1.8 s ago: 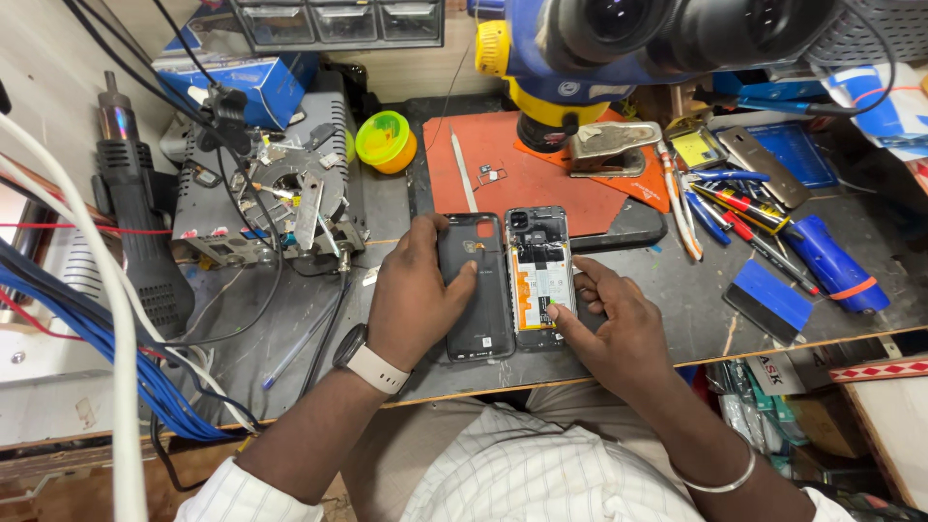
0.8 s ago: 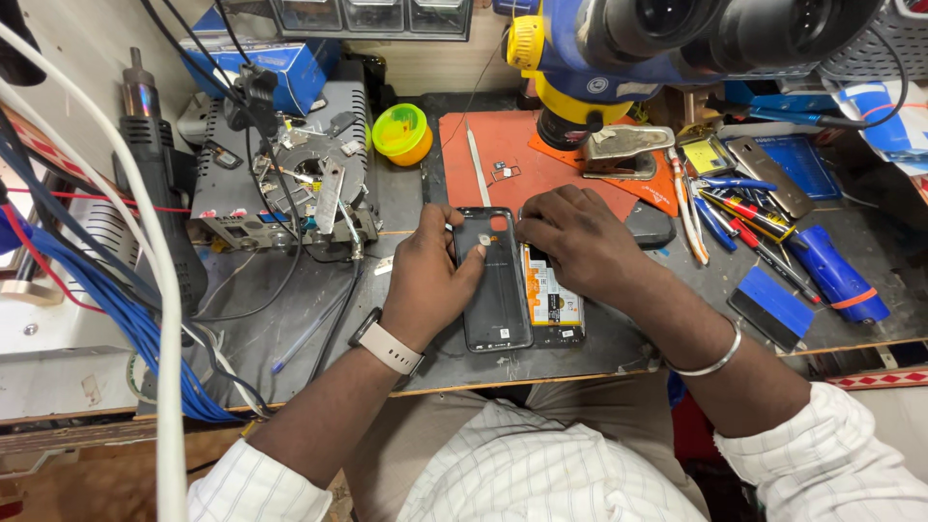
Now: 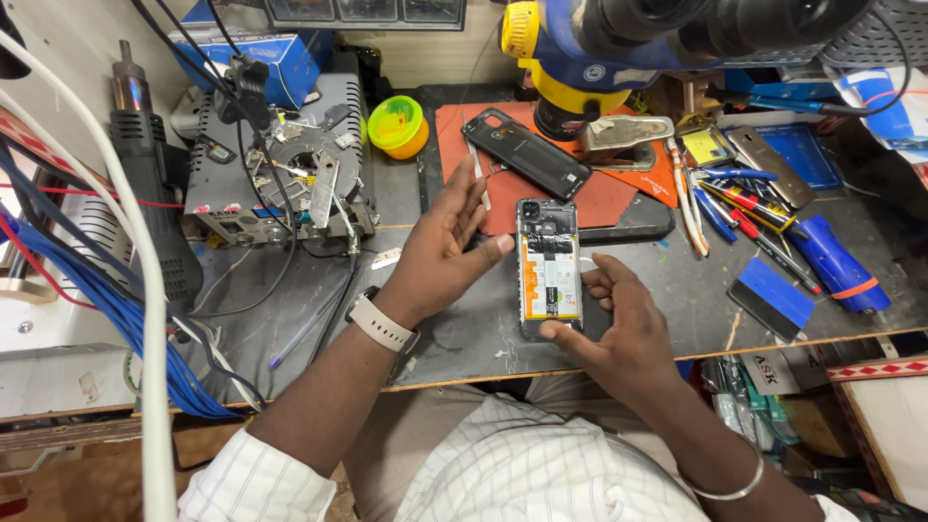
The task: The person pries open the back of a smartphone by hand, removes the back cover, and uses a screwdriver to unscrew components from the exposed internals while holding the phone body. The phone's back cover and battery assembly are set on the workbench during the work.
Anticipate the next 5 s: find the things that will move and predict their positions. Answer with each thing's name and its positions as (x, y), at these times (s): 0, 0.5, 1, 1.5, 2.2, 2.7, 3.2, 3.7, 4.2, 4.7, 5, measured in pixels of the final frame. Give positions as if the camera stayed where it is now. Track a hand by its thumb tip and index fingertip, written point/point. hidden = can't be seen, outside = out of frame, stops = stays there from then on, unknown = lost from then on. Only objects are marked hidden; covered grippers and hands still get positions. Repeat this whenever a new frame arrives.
opened smartphone body with battery: (550, 270) (558, 278) (537, 314) (536, 310) (516, 302) (505, 302) (510, 302) (504, 297) (511, 291) (503, 267) (501, 265)
silver precision screwdriver: hidden hidden hidden hidden hidden hidden hidden (791, 192) (628, 245) (505, 224) (500, 225)
left hand: (507, 241)/(467, 154) (486, 231)/(479, 219) (504, 248)/(490, 247) (512, 362)/(482, 338) (456, 342)/(430, 297) (452, 341)/(427, 294) (448, 336)/(427, 289) (446, 340)/(436, 278) (457, 338)/(455, 266) (453, 310)/(453, 246) (451, 308)/(452, 242)
right hand: (545, 333)/(600, 257) (559, 344)/(609, 255) (582, 356)/(573, 263) (665, 290)/(682, 268) (706, 229)/(739, 218) (711, 212)/(732, 214) (734, 236)/(740, 225) (805, 198)/(821, 204) (638, 232)/(675, 219) (508, 218)/(534, 197) (502, 220)/(525, 198)

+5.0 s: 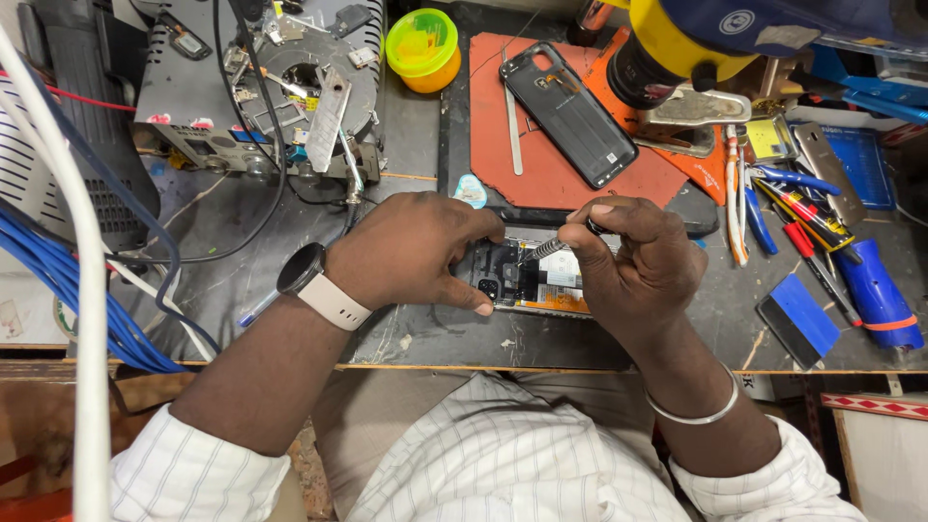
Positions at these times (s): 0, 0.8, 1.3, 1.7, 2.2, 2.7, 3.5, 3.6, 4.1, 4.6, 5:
opened smartphone body with battery: (545, 278) (539, 282) (527, 292) (527, 297) (530, 307) (532, 306) (541, 305) (544, 305) (552, 310) stops
silver precision screwdriver: (563, 241) (530, 255) (496, 269) (502, 270) (498, 275) (493, 282) (547, 303) (557, 298) (586, 298) (583, 292) (623, 264)
left hand: (480, 319)/(490, 240) (474, 326)/(484, 247) (468, 338)/(478, 256) (462, 343)/(472, 262) (463, 347)/(472, 269) (461, 351)/(474, 270) (467, 349)/(480, 270) (468, 348)/(481, 271) (490, 342)/(500, 286) (498, 309)/(491, 295) (492, 292)/(476, 280)
right hand: (565, 234)/(602, 215) (543, 261)/(531, 237) (506, 305)/(503, 271) (509, 283)/(540, 269) (534, 304)/(537, 292) (519, 320)/(492, 280) (546, 318)/(529, 277) (537, 325)/(541, 278) (588, 313)/(593, 295) (588, 308)/(597, 288) (637, 265)/(640, 240)

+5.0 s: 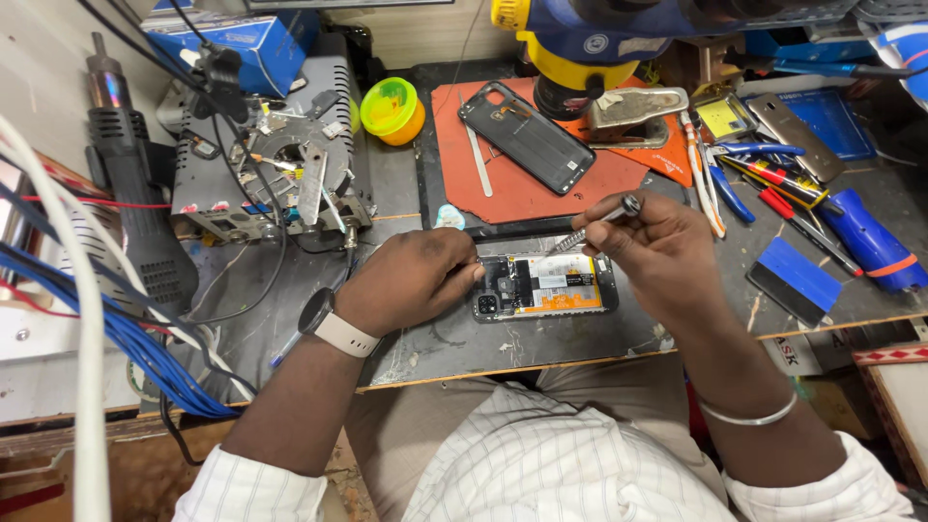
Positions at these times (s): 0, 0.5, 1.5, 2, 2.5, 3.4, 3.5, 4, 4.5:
silver precision screwdriver: (587, 231) (606, 218) (867, 131) hidden hidden (917, 258) outside outside outside
small blue magnetic screw mat: (826, 125) (826, 125) (826, 125) (826, 121) (835, 127) (861, 179) (858, 182) (843, 185) (866, 268)
left hand: (478, 274)/(464, 267) (469, 273)/(460, 264) (465, 273)/(455, 264) (465, 269)/(454, 263) (462, 271)/(451, 265) (455, 280)/(442, 274) (455, 280)/(442, 276) (452, 281)/(442, 276) (448, 275)/(432, 268)
right hand: (598, 228)/(598, 208) (607, 241)/(610, 197) (826, 122)/(840, 131) (792, 136)/(863, 118) (845, 100)/(866, 120) (885, 170)/(882, 187) (880, 183)/(879, 195) (925, 194)/(919, 203) (892, 338)/(911, 319)

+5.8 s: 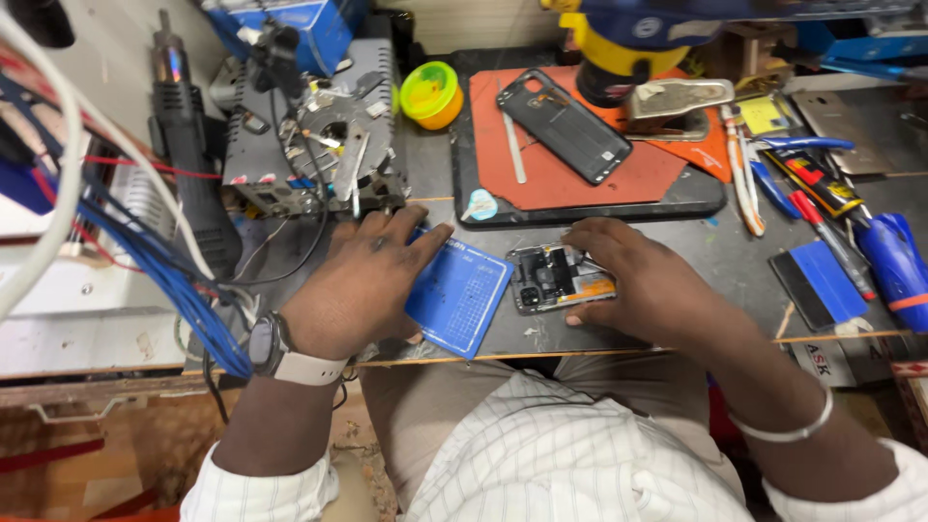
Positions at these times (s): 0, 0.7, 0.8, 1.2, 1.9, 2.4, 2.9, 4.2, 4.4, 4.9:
opened smartphone body with battery: (571, 277) (658, 268) (668, 268) (600, 254) (485, 262) (493, 279) stops
silver precision screwdriver: (592, 262) (705, 246) (718, 247) (677, 247) (642, 247) (631, 263) (628, 264) (624, 265) (628, 268) (625, 273)
small blue magnetic screw mat: (442, 293) (517, 292) (548, 294) (573, 281) stops
left hand: (407, 335)/(446, 226) (521, 346)/(509, 266) (550, 349)/(537, 269) (601, 323)/(596, 218) (475, 188)/(539, 230) (504, 203)/(563, 243) (506, 206)/(557, 250) (510, 210)/(551, 276) (504, 205)/(554, 254) (511, 209)/(564, 249)
right hand: (571, 320)/(564, 235) (672, 312)/(693, 232) (677, 311)/(704, 230) (613, 306)/(643, 230) (648, 248)/(648, 247) (638, 267)/(645, 267) (631, 271)/(637, 266) (616, 284)/(627, 248) (634, 282)/(634, 274) (628, 286)/(635, 281)

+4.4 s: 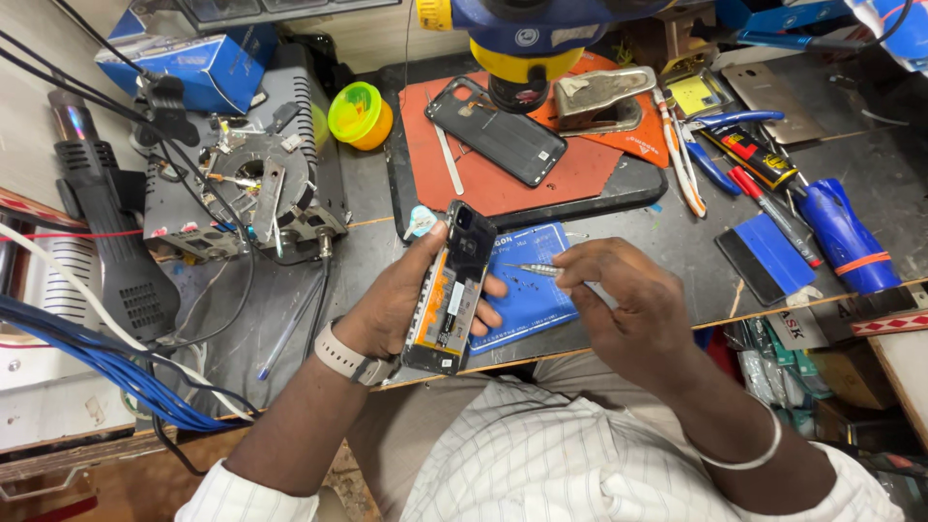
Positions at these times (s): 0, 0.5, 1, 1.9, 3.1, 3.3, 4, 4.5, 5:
opened smartphone body with battery: (451, 289) (452, 293) (453, 294) (450, 294) (451, 298) (452, 301) stops
left hand: (434, 223)/(494, 263) (442, 226)/(503, 258) (442, 226)/(503, 261) (438, 226)/(500, 265) (444, 232)/(504, 258) stops
right hand: (566, 285)/(564, 279) (561, 290)/(564, 285) (558, 291)/(561, 286) (568, 296)/(561, 292) (572, 269)/(574, 262) (568, 271)/(570, 267) (553, 279)/(551, 234) (573, 273)/(565, 268) (575, 287)/(579, 279)

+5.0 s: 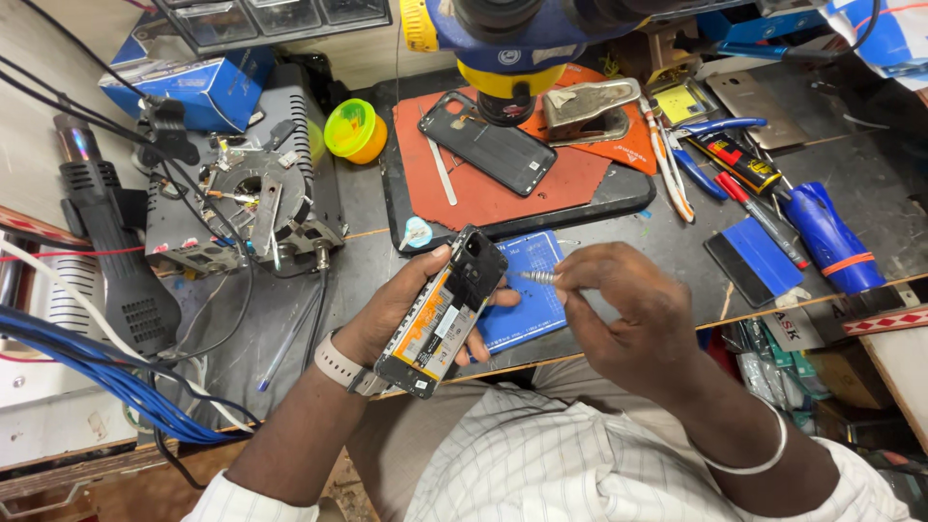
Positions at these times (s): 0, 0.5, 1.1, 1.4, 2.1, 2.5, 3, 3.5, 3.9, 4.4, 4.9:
silver precision screwdriver: (558, 280) (542, 259) (544, 257) (536, 257) (541, 257) (558, 267) (551, 273) (527, 265) stops
right hand: (564, 292)/(567, 284) (551, 270)/(547, 266) (552, 270)/(549, 262) (531, 271)/(541, 240) (538, 265)/(538, 236) (569, 281)/(559, 274) (555, 282)/(561, 270) (526, 271)/(537, 257) (530, 287)/(523, 269) (519, 272)/(513, 229) (528, 267)/(532, 250)

